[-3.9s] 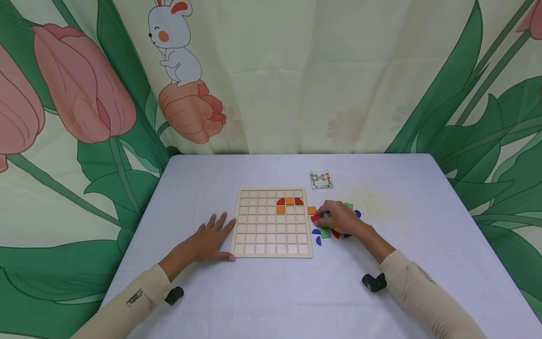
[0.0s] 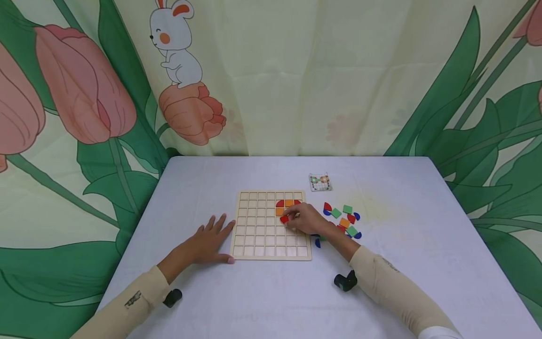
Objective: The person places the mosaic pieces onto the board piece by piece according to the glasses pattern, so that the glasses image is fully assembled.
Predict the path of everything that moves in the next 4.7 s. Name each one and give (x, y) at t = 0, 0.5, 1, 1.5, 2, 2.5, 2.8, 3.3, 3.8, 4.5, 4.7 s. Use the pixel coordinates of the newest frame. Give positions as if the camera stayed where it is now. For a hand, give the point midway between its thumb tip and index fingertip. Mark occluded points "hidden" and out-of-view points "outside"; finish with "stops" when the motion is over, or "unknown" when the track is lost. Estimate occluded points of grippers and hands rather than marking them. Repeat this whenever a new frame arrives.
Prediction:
right hand: (286, 223) (283, 223) (283, 224) (283, 223) (284, 223) (283, 222) (284, 223) (294, 215) (313, 209) stops

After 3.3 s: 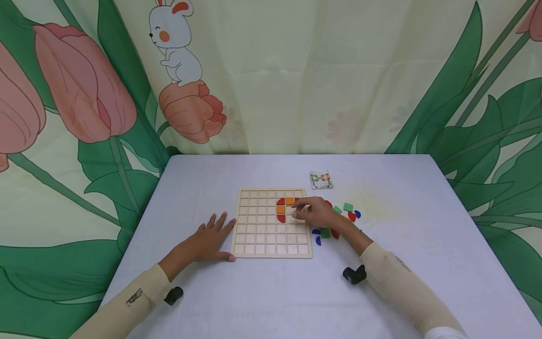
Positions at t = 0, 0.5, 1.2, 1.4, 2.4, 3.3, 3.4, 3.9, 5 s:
orange square mosaic piece: hidden (311, 210) (311, 211) (311, 211) (313, 212) (305, 212) (303, 214) (293, 216) (290, 218)
right hand: (295, 213) (314, 207) (314, 210) (314, 211) (313, 213) (308, 212) (306, 214) (297, 217) (292, 221)

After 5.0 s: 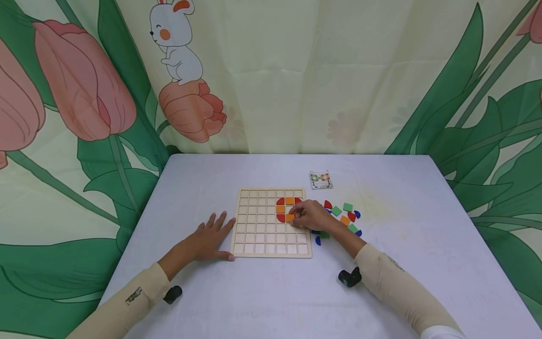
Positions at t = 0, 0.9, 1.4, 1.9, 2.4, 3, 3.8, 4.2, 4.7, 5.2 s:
red quarter-circle mosaic piece: (328, 203) (328, 203) (328, 203) (328, 203) (328, 203) (328, 204) (321, 204) (314, 210) (307, 214) (303, 215)
right hand: (292, 220) (292, 220) (299, 214) (326, 202) (330, 203) (330, 206) (319, 208) (314, 213) (307, 217) (304, 218)

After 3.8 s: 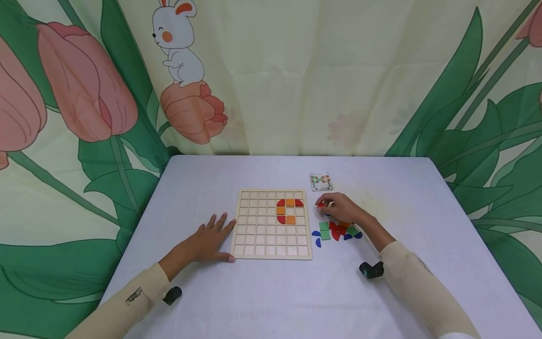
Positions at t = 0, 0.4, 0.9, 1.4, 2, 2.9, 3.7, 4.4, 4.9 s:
red quarter-circle mosaic piece: (322, 205) (314, 211) (307, 216) (303, 217) (302, 217) stops
right hand: (320, 209) (314, 214) (308, 218) (304, 220) (302, 220) (300, 222) (303, 219) (342, 218) (346, 222)

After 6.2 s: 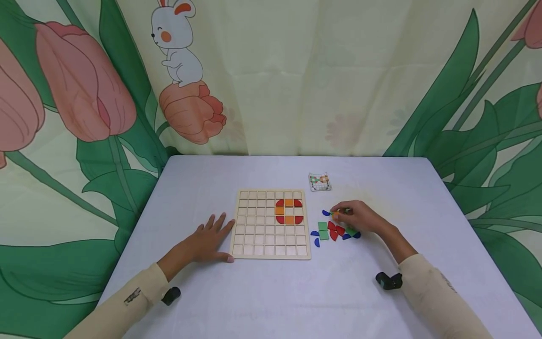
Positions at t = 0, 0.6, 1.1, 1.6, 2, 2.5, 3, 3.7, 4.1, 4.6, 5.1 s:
orange square mosaic piece: (335, 216) (322, 213) (311, 214) (309, 214) (305, 212) (301, 211) stops
right hand: (335, 216) (324, 215) (314, 215) (312, 215) (307, 214) (303, 212) (300, 212) (300, 212) (300, 212) (302, 210) (329, 209)

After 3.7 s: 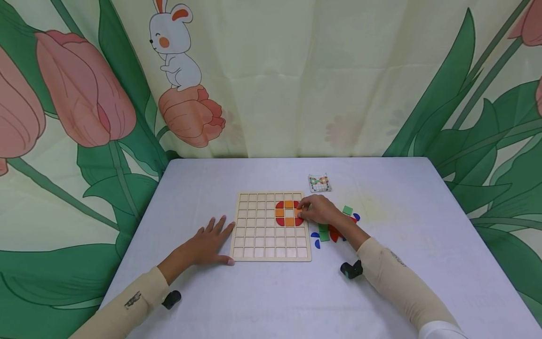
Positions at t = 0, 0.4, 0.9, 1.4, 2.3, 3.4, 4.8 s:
blue semicircle mosaic piece: (357, 217) (357, 217) (357, 217) (357, 216) (357, 216) (356, 214) (324, 215)
right hand: (300, 214) (300, 214) (301, 212) (329, 210) (360, 216) (356, 217) (324, 218)

